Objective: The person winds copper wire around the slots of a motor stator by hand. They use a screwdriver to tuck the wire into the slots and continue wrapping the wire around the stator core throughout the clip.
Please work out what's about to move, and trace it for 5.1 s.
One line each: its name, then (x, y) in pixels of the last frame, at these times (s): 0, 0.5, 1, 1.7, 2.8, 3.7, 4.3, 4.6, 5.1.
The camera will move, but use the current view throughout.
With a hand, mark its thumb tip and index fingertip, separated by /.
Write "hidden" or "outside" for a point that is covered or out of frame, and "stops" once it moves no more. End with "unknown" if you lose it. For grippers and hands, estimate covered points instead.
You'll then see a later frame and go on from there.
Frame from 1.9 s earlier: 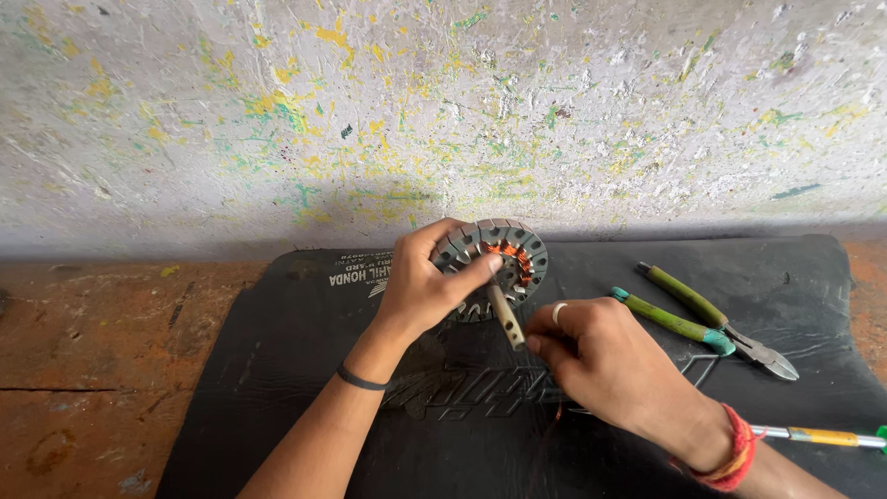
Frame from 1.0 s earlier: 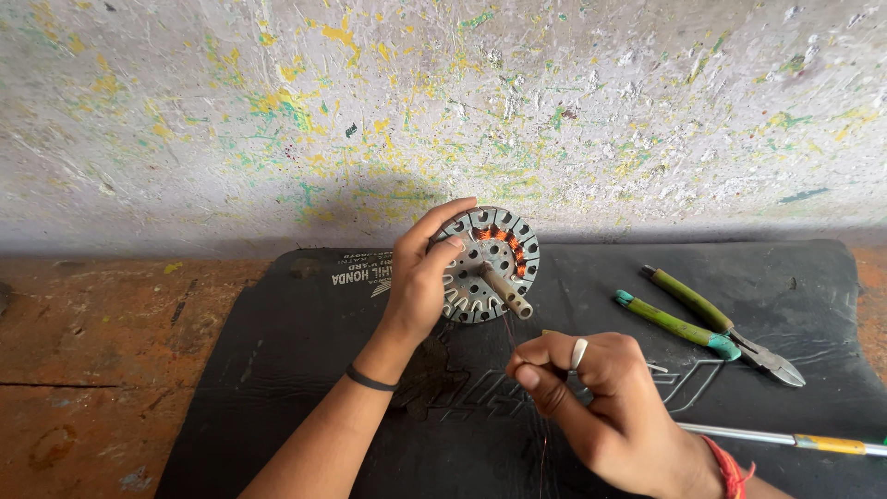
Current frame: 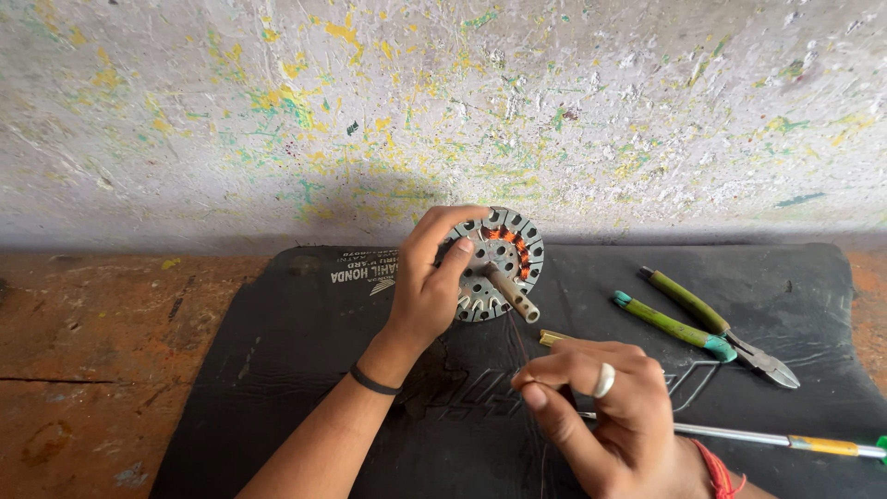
round metal motor stator with shaft: (489, 265) (505, 268) (515, 273) (534, 275) (527, 279) stops
thin copper wire strand: (521, 377) (552, 347) (493, 392) (550, 427) (587, 406) (576, 400) (584, 406) (578, 407) (580, 428)
left hand: (464, 242)/(482, 221) (497, 272)/(512, 241) (505, 272)/(529, 239) (517, 278)/(532, 267) (516, 291)/(548, 277) (516, 280)/(530, 244) (517, 282)/(523, 243) (524, 290)/(528, 254) (519, 283)/(516, 251)
right hand: (533, 389)/(534, 387) (576, 366)/(578, 362) (539, 315)/(535, 318) (542, 338)/(541, 308) (566, 274)/(569, 267) (560, 284)/(567, 276) (558, 285)/(560, 268) (556, 285)/(561, 275) (541, 305)/(544, 291)

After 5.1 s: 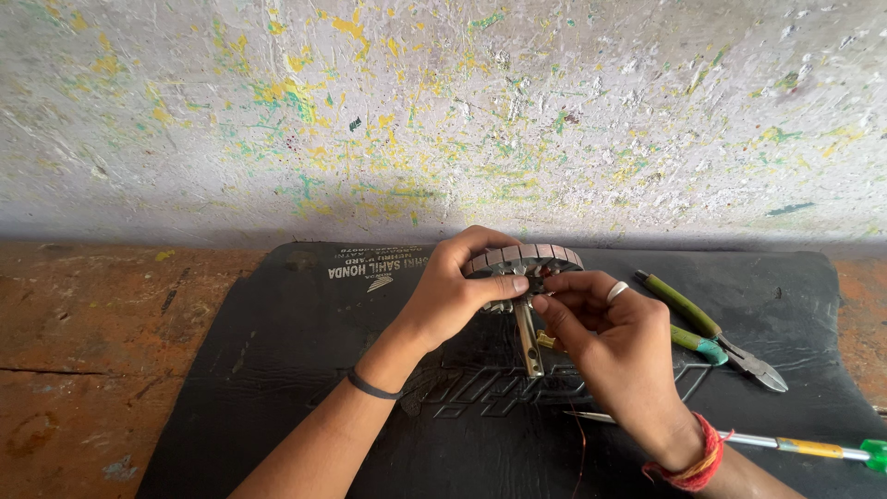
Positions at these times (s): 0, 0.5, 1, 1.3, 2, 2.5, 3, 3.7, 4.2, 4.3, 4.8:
round metal motor stator with shaft: (524, 277) (510, 265) (510, 266) (509, 265) (508, 269) (503, 266) (509, 264) (545, 286) (539, 286) (535, 285) (526, 279)
thin copper wire strand: (579, 430) (581, 422) (596, 436) (600, 434) (586, 442) (509, 343) (519, 328) (599, 433) (571, 412) (563, 405) (535, 400)
left hand: (522, 284)/(520, 251) (501, 255)/(499, 216) (503, 251)/(500, 220) (506, 246)/(494, 191) (509, 253)/(492, 227) (502, 247)/(487, 221) (490, 262)/(505, 265) (541, 311)/(566, 264) (545, 304)/(547, 247) (545, 289)/(544, 243) (518, 263)/(525, 233)
right hand: (544, 306)/(547, 293) (538, 309)/(530, 301) (541, 310)/(533, 312) (540, 316)/(537, 323) (533, 322)/(523, 330) (521, 350)/(517, 353) (525, 346)/(522, 337) (587, 262)/(588, 254) (580, 271)/(581, 254) (576, 277)/(578, 263) (551, 292)/(556, 279)

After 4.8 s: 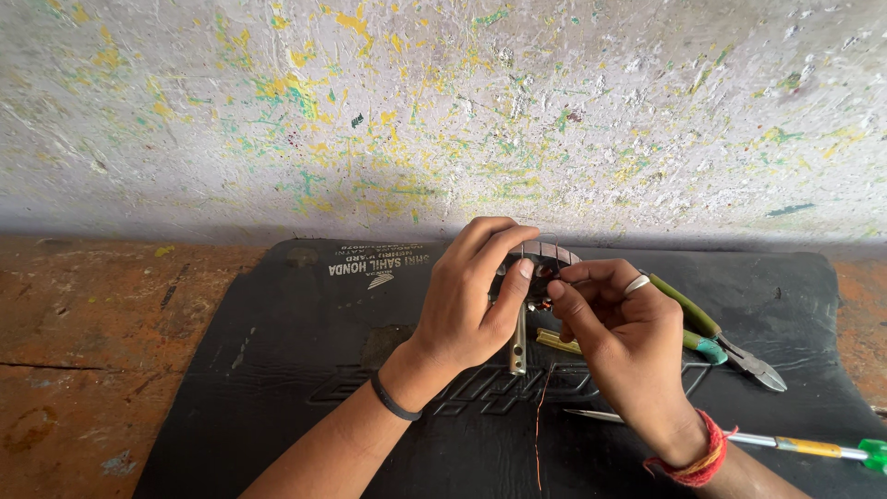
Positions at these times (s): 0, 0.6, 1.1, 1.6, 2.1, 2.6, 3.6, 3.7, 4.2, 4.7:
round metal motor stator with shaft: (534, 280) (527, 280) (530, 278) (519, 284) (524, 280) (528, 278) (524, 273) (523, 273) (517, 267) (512, 266)
thin copper wire strand: (541, 402) (533, 404) (529, 409) (533, 414) (552, 411) (557, 418) (565, 436) (565, 436) (565, 440) (545, 430)
left hand: (526, 263)/(533, 233) (533, 289)/(543, 240) (520, 279)/(528, 237) (502, 278)/(515, 260) (517, 273)/(521, 260) (519, 263)/(538, 228) (517, 256)/(522, 220) (515, 254)/(522, 221) (509, 244)/(509, 209) (508, 252)/(504, 216)
right hand: (558, 292)/(562, 280) (552, 295)/(555, 288) (542, 311)/(540, 293) (541, 316)/(536, 298) (553, 303)/(546, 291) (555, 309)/(548, 302) (541, 339)/(534, 335) (540, 341)/(532, 337) (539, 342)/(531, 341) (530, 342)/(518, 338)

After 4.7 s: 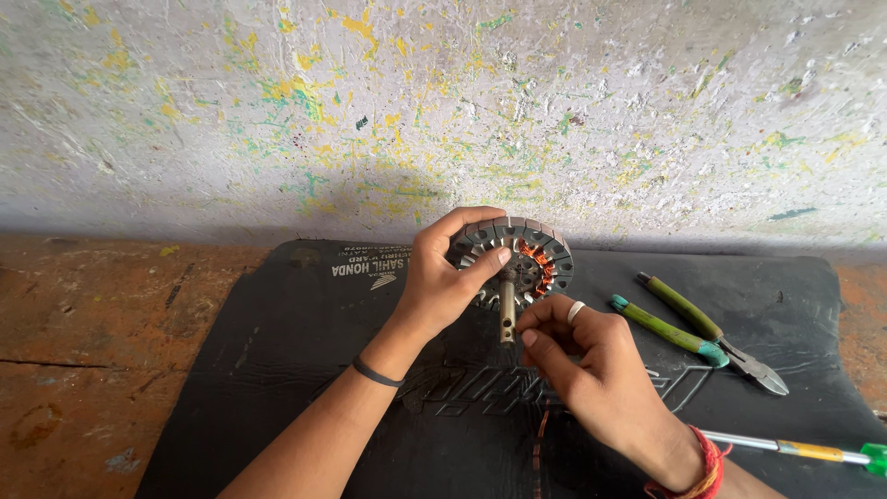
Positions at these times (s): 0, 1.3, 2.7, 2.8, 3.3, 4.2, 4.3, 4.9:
round metal motor stator with shaft: (511, 266) (517, 270) (537, 279) (540, 279) (547, 282) (533, 279) stops
thin copper wire strand: (542, 427) (552, 433) (561, 395) (563, 395) (572, 396) (556, 404) (542, 395) (537, 404)
left hand: (508, 253)/(504, 218) (522, 263)/(513, 229) (542, 301)/(549, 269) (550, 300)/(558, 273) (536, 300)/(567, 257) (526, 278)/(528, 226) (520, 269)/(526, 218) (526, 269)/(528, 226)
right hand: (528, 340)/(517, 337) (533, 334)/(530, 336) (584, 271)/(577, 261) (582, 270)/(577, 259) (582, 262)/(571, 248) (570, 276)/(579, 271) (563, 280)/(569, 273) (553, 292)/(556, 273)

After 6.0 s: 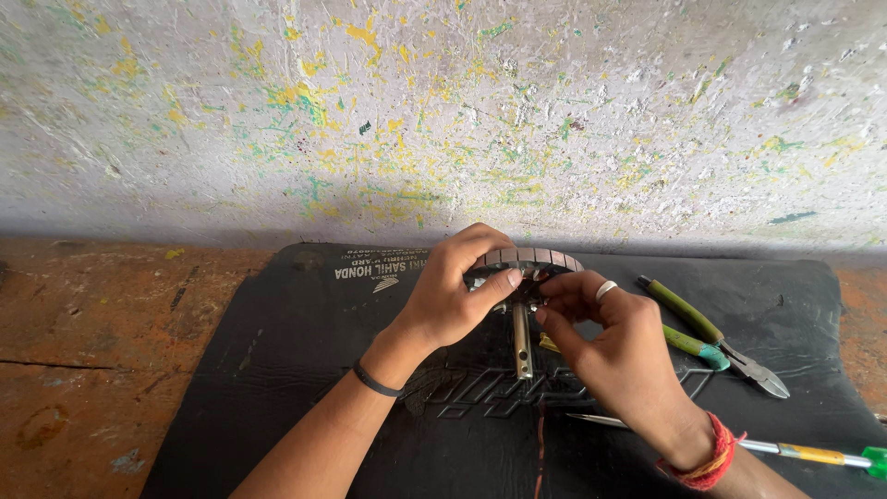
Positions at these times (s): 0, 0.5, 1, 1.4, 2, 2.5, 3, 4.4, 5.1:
thin copper wire strand: (541, 423) (558, 417) (554, 424) (561, 430) (579, 441) (574, 441) (575, 446) (597, 413) (570, 353)
left hand: (519, 278)/(515, 257) (508, 265)/(533, 228) (525, 275)/(542, 232) (526, 272)/(542, 222) (521, 265)/(534, 224) (520, 255)/(525, 221) (514, 250)/(514, 216) (532, 272)/(520, 229) (522, 266)/(537, 247)
right hand: (543, 317)/(544, 294) (550, 321)/(545, 305) (554, 334)/(541, 323) (552, 344)/(552, 349) (547, 333)/(535, 343) (544, 332)/(530, 331) (542, 332)/(529, 337) (558, 361)/(564, 363) (540, 233)/(538, 233)

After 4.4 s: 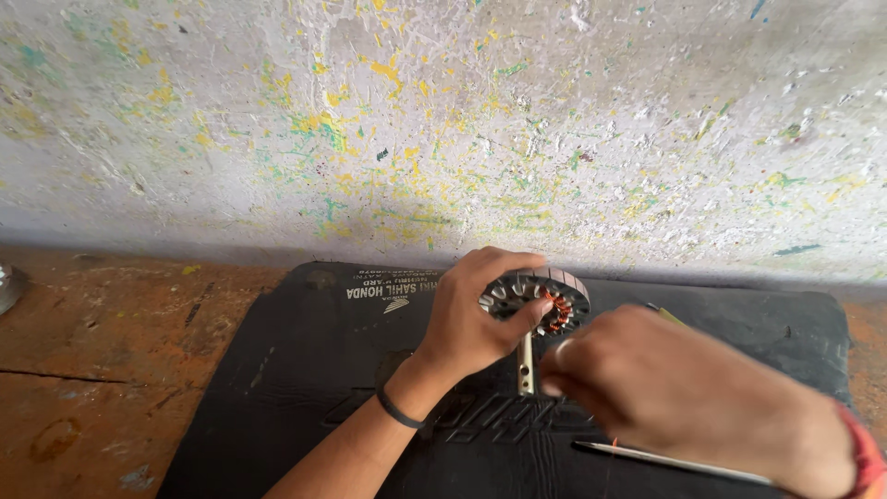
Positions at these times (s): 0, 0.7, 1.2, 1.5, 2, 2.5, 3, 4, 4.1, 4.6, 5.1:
thin copper wire strand: (613, 446) (585, 383) (550, 388) (566, 391) (559, 405) (529, 407) (551, 420) (541, 425) (546, 431) (538, 444) (541, 444)
left hand: (550, 303)/(539, 261) (540, 297)/(556, 279) (542, 288)/(530, 272) (535, 291)/(521, 267) (524, 275)/(504, 267) (531, 275)/(521, 260) (527, 296)/(532, 265) (526, 295)/(529, 274) (526, 297)/(529, 277) (537, 301)/(540, 278) (538, 310)/(551, 280)
right hand: (575, 393)/(580, 394) (557, 263)/(554, 263) (551, 276)/(555, 273) (563, 282)/(560, 268) (550, 285)/(543, 270) (550, 278)/(545, 270) (559, 287)/(565, 278) (562, 292)/(571, 283) (563, 291)/(573, 281) (562, 329)/(564, 301) (563, 328)/(558, 307)

